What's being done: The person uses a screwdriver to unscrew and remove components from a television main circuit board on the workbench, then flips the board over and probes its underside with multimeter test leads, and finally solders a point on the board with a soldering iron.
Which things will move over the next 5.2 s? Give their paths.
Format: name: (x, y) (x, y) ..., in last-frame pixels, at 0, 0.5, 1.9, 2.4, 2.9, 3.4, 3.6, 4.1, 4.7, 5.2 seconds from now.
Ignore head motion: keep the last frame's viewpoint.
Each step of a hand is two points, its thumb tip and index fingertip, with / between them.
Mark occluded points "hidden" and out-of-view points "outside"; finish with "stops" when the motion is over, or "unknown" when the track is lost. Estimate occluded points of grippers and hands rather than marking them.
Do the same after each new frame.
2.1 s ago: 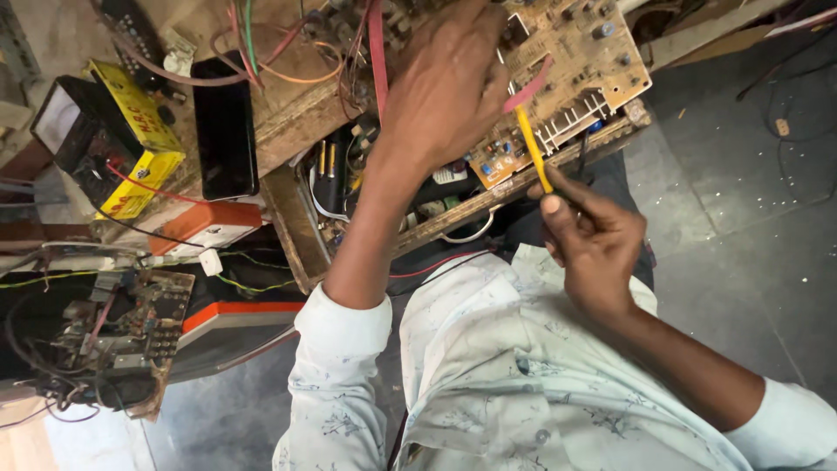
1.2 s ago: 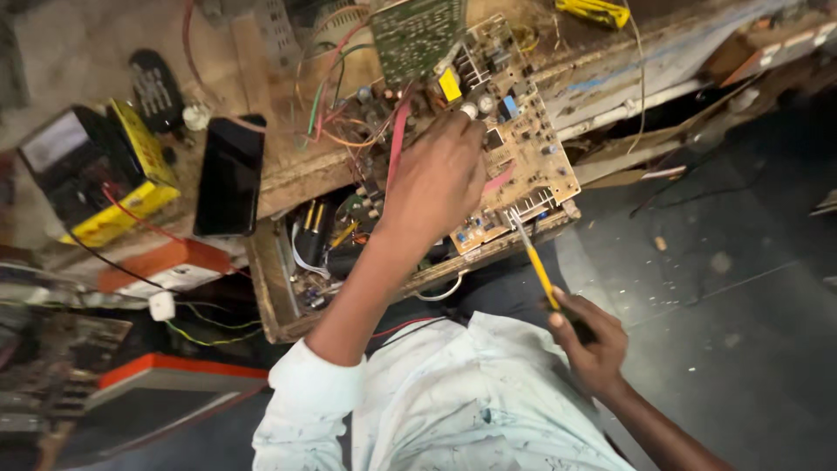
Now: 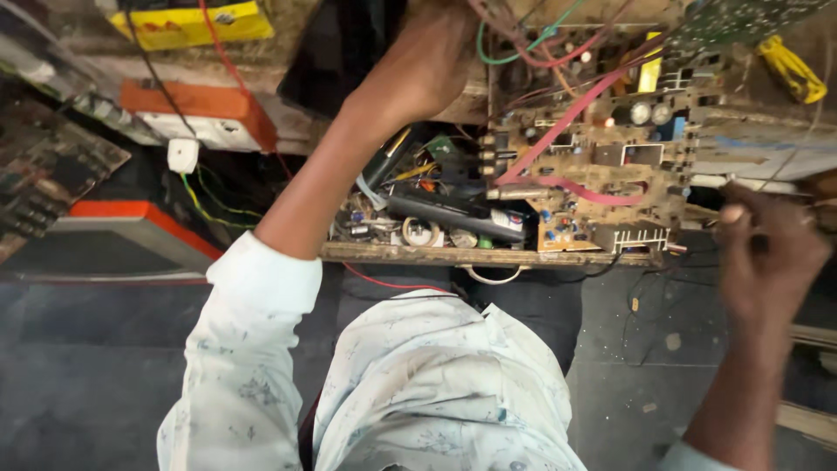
television main circuit board: (591, 150) (598, 168) (544, 165) (548, 155) stops
black smartphone: (333, 55) (333, 55) (333, 55) (333, 55) (345, 56) (415, 247) (483, 340) (514, 423) outside outside
left hand: (464, 51)/(481, 22) (482, 65)/(485, 36) (487, 7)/(468, 11) outside/(287, 4) (301, 96)/(313, 119) (349, 315)/(365, 299) (392, 394)/(397, 390) outside/(407, 450) (365, 469)/(423, 419) (388, 395)/(395, 355)
right hand: (736, 200)/(742, 184) (703, 254)/(720, 220) (592, 282)/(597, 255) (611, 290)/(627, 270) (611, 304)/(607, 297) (574, 339)/(572, 320) (532, 374)/(536, 339) (568, 439)/(572, 389) outside (558, 410)/(546, 393)

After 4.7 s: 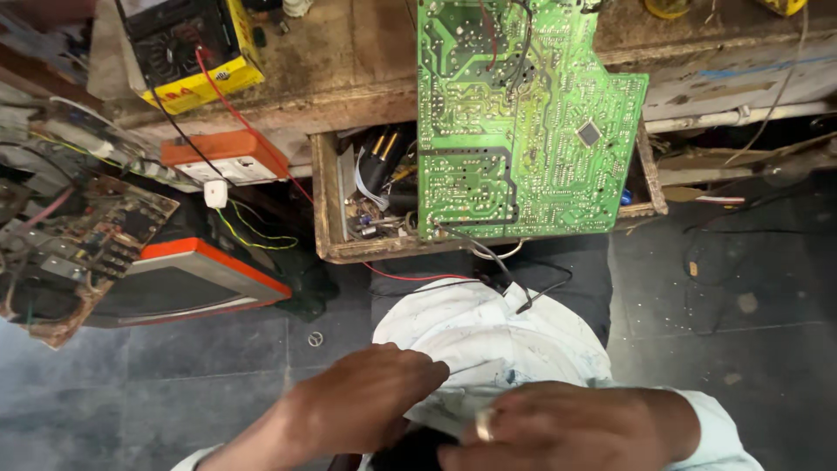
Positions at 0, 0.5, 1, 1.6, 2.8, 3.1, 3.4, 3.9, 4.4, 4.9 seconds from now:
black smartphone: (413, 450) outside outside hidden hidden hidden hidden hidden hidden hidden
red multimeter test probe: hidden hidden hidden (447, 358) outside outside (709, 15) (682, 93) (653, 175) (602, 171)
black multimeter test lead: hidden hidden hidden (421, 363) (390, 260) (389, 229) (395, 233) (394, 232) (378, 282) (388, 228)
left hand: (394, 425)/(442, 376) (408, 359)/(411, 325) (435, 306)/(440, 284) (382, 395)/(374, 388) (282, 307)/(311, 313) (311, 296)/(322, 287) (353, 303)/(341, 284) (336, 293)/(320, 286) (290, 235)/(332, 250) (364, 203)/(391, 220)
right hand: (539, 469)/(499, 436) (577, 356)/(561, 341) (558, 361)/(543, 345) (446, 370)/(427, 338) outside outside unknown

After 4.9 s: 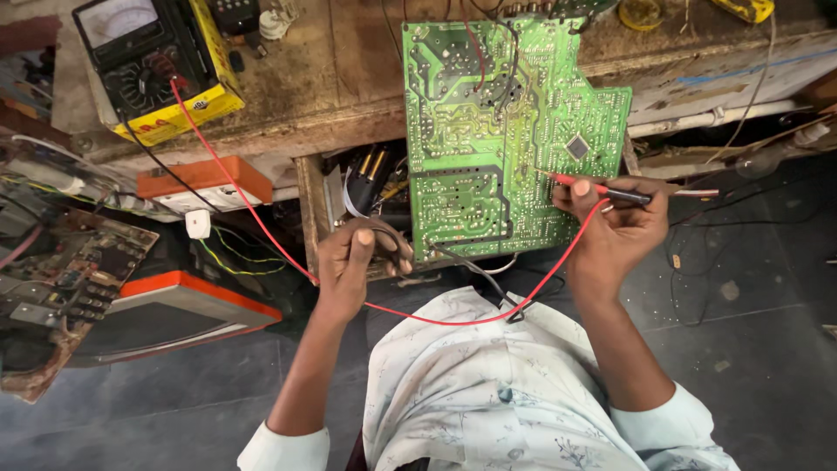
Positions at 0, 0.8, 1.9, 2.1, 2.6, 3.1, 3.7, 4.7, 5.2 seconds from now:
red multimeter test probe: (598, 188) (593, 193) (573, 219) (579, 220) (565, 217) (553, 224) (529, 211) stops
right hand: (585, 182)/(615, 185) (579, 187)/(610, 190) (556, 215)/(591, 223) (561, 214)/(595, 221) (549, 210)/(582, 218) (540, 218)/(566, 231) (529, 214)/(543, 236) (519, 223)/(532, 233) (518, 222)/(531, 227)

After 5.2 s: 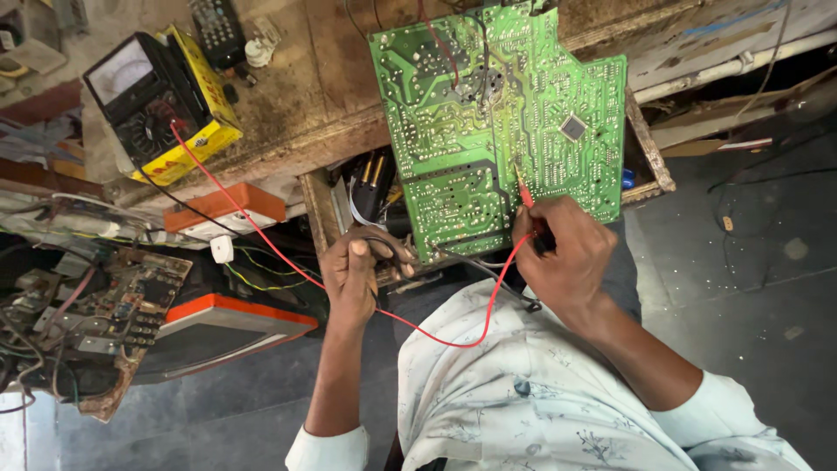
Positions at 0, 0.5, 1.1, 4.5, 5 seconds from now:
left hand: (356, 244)/(384, 251) (355, 242)/(382, 251) (370, 255)/(396, 265) unknown

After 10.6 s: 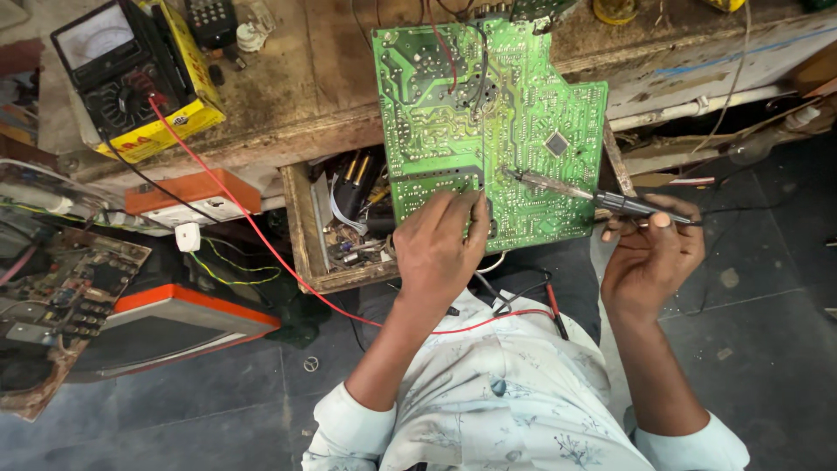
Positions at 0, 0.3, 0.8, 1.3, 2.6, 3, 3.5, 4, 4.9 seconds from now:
right hand: (665, 215)/(655, 204) (663, 217)/(654, 205) (665, 222)/(660, 211) (666, 233)/(663, 218) (666, 220)/(662, 210) (662, 227)/(661, 215) (663, 225)/(663, 214) (672, 216)/(663, 206) (667, 216)/(662, 204)

